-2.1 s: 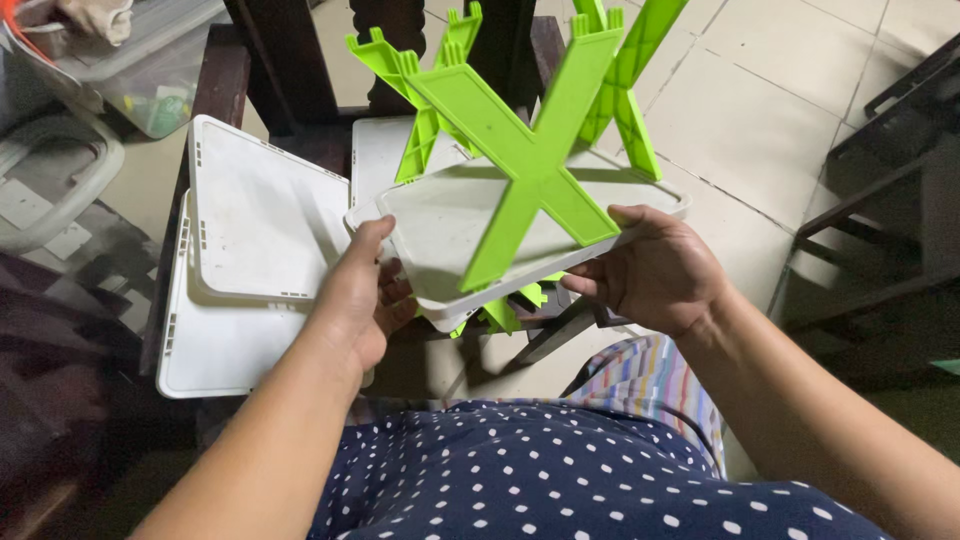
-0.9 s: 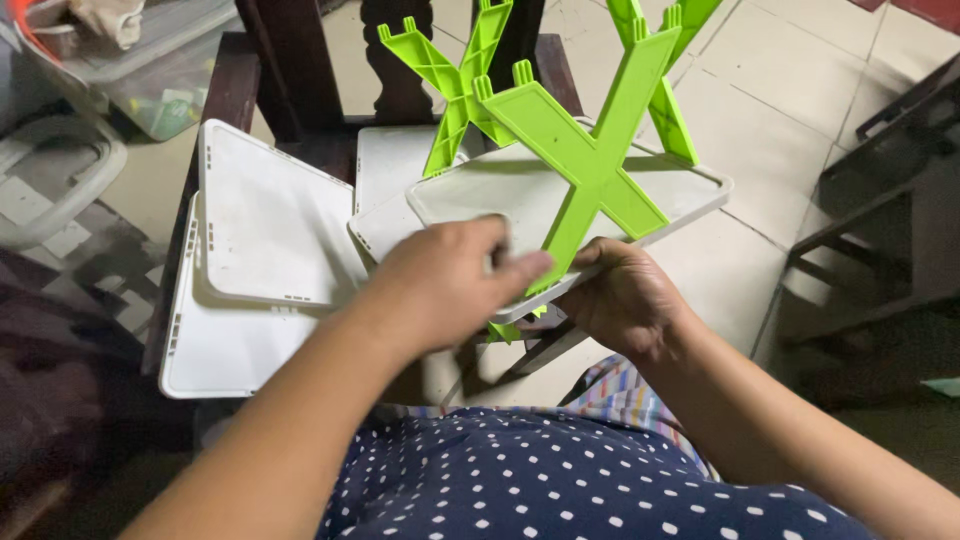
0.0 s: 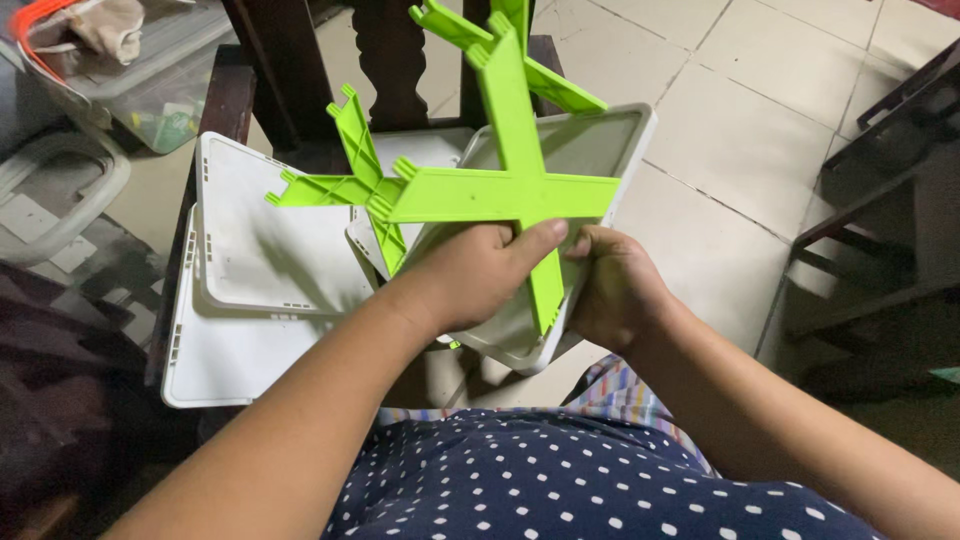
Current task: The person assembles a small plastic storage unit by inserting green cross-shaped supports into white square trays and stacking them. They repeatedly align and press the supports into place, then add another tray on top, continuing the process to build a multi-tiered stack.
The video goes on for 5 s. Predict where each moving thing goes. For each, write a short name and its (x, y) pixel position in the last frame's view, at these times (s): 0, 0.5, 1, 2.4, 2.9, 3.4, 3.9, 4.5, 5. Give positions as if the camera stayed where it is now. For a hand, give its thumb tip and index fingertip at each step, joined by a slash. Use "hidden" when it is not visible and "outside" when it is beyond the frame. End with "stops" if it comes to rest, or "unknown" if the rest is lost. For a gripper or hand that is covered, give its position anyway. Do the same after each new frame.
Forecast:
white tray with green cross supports: (525, 233) (496, 253) (492, 265) (544, 278) (553, 266) (564, 248) stops
left hand: (565, 223)/(561, 242) (553, 227)/(553, 242) (563, 239)/(543, 285) (428, 293)/(439, 293) (457, 335)/(445, 292) (470, 318)/(457, 285) (465, 304)/(458, 280) (297, 278)/(292, 250) (201, 296)/(178, 269)
right hand: (573, 249)/(527, 234) (568, 238)/(525, 224) (567, 247)/(531, 237) (640, 277)/(642, 285) (674, 261)/(667, 257) (720, 250)/(686, 225) (645, 265)/(677, 219) (660, 264)/(667, 235) (659, 264)/(666, 234)

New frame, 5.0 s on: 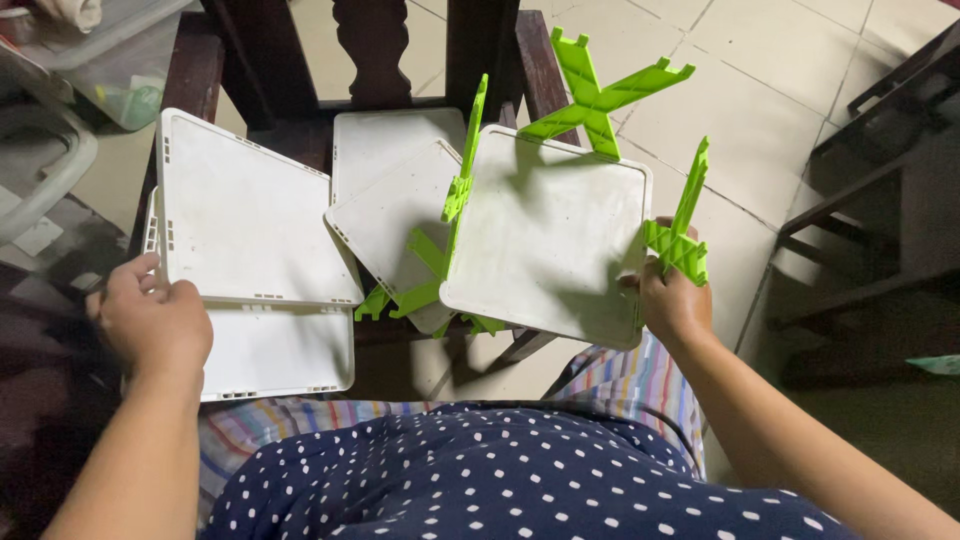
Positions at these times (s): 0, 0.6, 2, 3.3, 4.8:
white tray with green cross supports: (549, 235) (552, 235) (552, 236) (559, 237) (548, 295)
white square tray: (250, 214) (260, 216) (194, 146) (311, 122) (562, 144)
left hand: (179, 292)/(155, 264) (213, 270)/(204, 265) (110, 219)/(107, 215) (180, 241)/(216, 227) (420, 187)/(425, 187)
right hand: (651, 257)/(658, 226) (656, 259)/(662, 225) (655, 261)/(665, 228) (663, 264)/(671, 227) (638, 274)/(646, 265)

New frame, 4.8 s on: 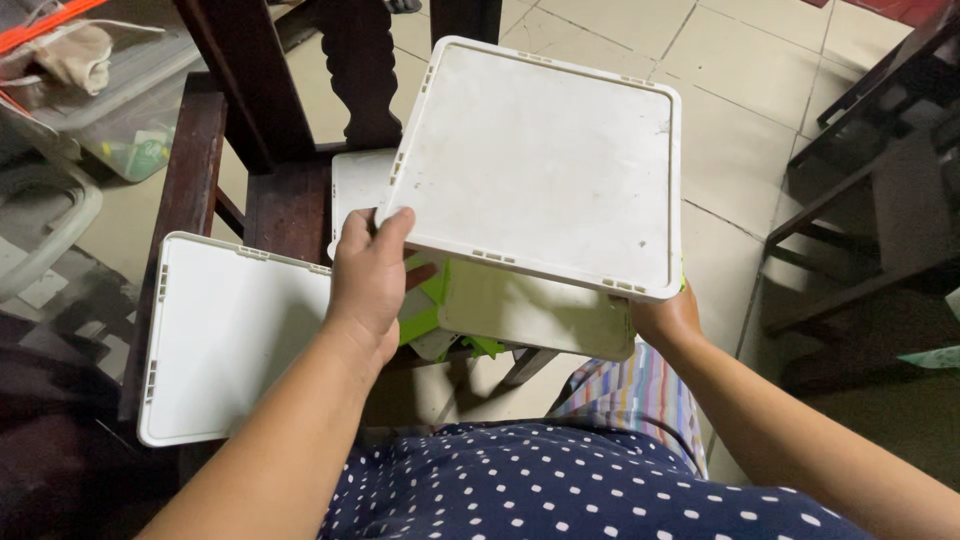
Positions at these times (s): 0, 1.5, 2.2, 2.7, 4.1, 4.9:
white tray with green cross supports: (537, 307) (538, 308) (536, 308) (539, 266) (539, 288) (677, 175)
white square tray: (537, 162) (543, 164) (543, 160) (502, 119) (496, 135) (534, 217)
left hand: (403, 208)/(409, 208) (399, 223)/(418, 219) (405, 204)/(427, 191) (420, 222)/(426, 204) (366, 202)/(379, 195) (409, 75)/(441, 97)
right hand: (623, 282)/(630, 273) (624, 276)/(615, 282) (632, 280)/(624, 275) (638, 261)/(637, 242) (645, 265)/(647, 239) (623, 273)/(620, 259)

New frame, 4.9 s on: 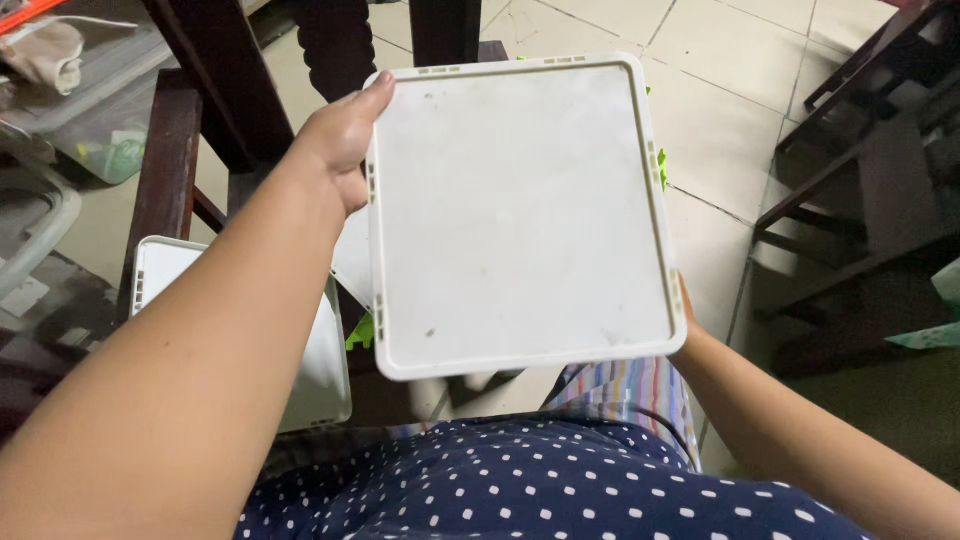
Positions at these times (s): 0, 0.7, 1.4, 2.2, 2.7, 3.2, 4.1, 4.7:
white tray with green cross supports: (662, 168) (531, 328) (545, 341) (538, 326) (537, 317) (534, 318) (555, 289) (485, 290)
white square tray: (519, 213) (534, 184) (532, 194) (526, 172) (539, 160) (548, 167) (493, 138) (416, 159)
left hand: (387, 71)/(421, 93) (427, 55)/(455, 79) (419, 178)/(435, 157) (417, 131)/(426, 107) (433, 120)/(439, 104) (394, 188)/(386, 182) (363, 201)/(371, 194) (279, 234)/(313, 227)
right hand: (610, 268)/(607, 253) (605, 272)/(611, 248) (708, 240)/(650, 219) (644, 238)/(646, 207) (660, 227)/(637, 204) (669, 228)/(646, 217) (560, 165)/(596, 142) (475, 156)/(509, 158)

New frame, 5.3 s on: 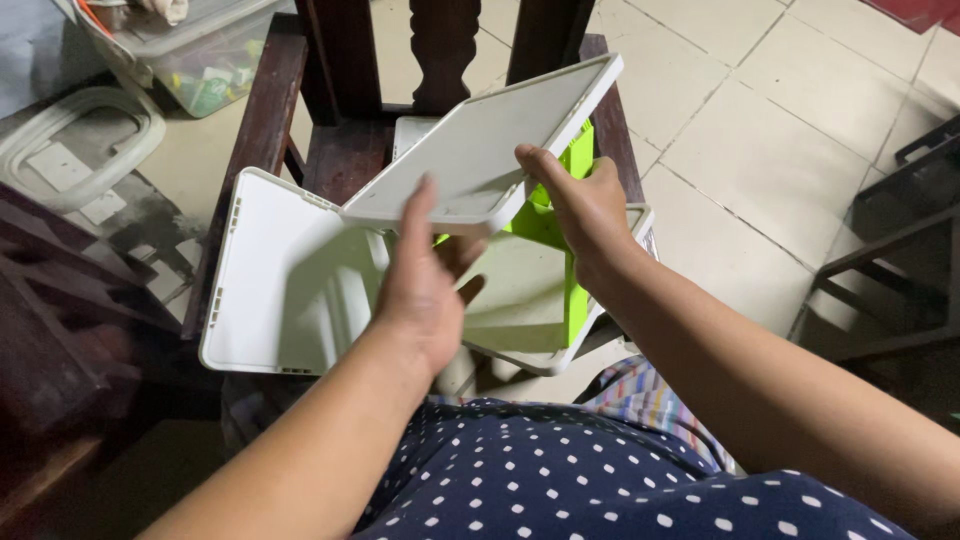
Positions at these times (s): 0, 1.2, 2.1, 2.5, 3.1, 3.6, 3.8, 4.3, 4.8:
white tray with green cross supports: (528, 285) (537, 297) (555, 283) (562, 277) (589, 281) (592, 293) (593, 295) (600, 287) (592, 295)
white square tray: (487, 150) (522, 102) (525, 110) (527, 108) (578, 108) (600, 125) (606, 126) (600, 114) (600, 116)
left hand: (418, 199)/(442, 208) (409, 164)/(435, 172) (429, 167)/(439, 182) (490, 198)/(493, 199) (562, 204)/(552, 190) (583, 220)/(575, 207) (585, 218)/(579, 204) (581, 209)/(572, 202) (590, 212)/(586, 205)
right hand: (525, 149)/(537, 169) (573, 187)/(576, 155) (597, 143)/(598, 131) (656, 129)/(629, 149) (659, 162)/(672, 154) (704, 177)/(671, 186) (702, 183)/(669, 180) (659, 242)/(729, 207) (611, 272)/(633, 241)

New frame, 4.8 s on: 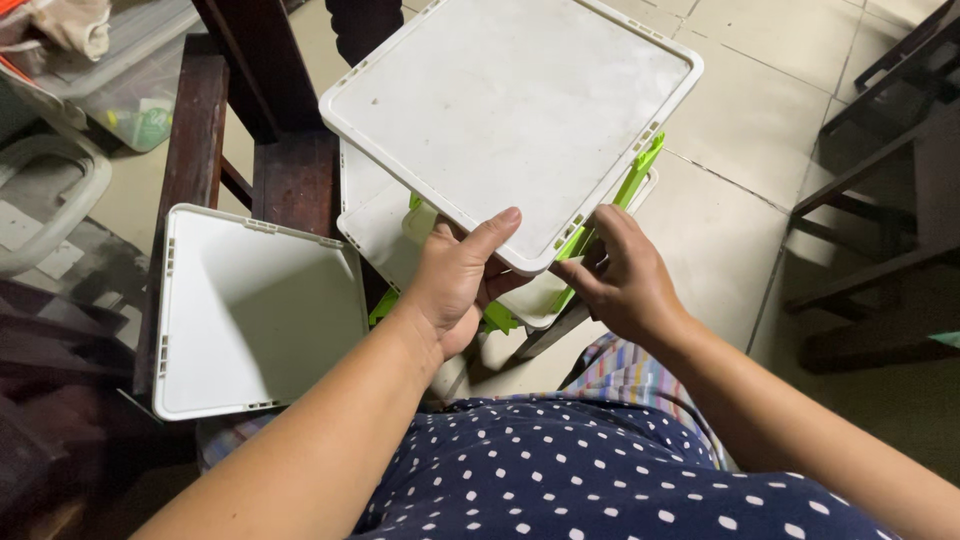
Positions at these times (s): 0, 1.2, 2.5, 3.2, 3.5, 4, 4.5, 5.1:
white square tray: (511, 110) (549, 107) (524, 103) (532, 108) (523, 97) (526, 120) (533, 120) (518, 114)
right hand: (556, 265)/(575, 230) (571, 255)/(582, 206) (591, 236)/(572, 212) (597, 231)/(579, 202) (596, 228)/(578, 217) (595, 235)/(580, 202) (603, 233)/(583, 198) (604, 231)/(579, 206)

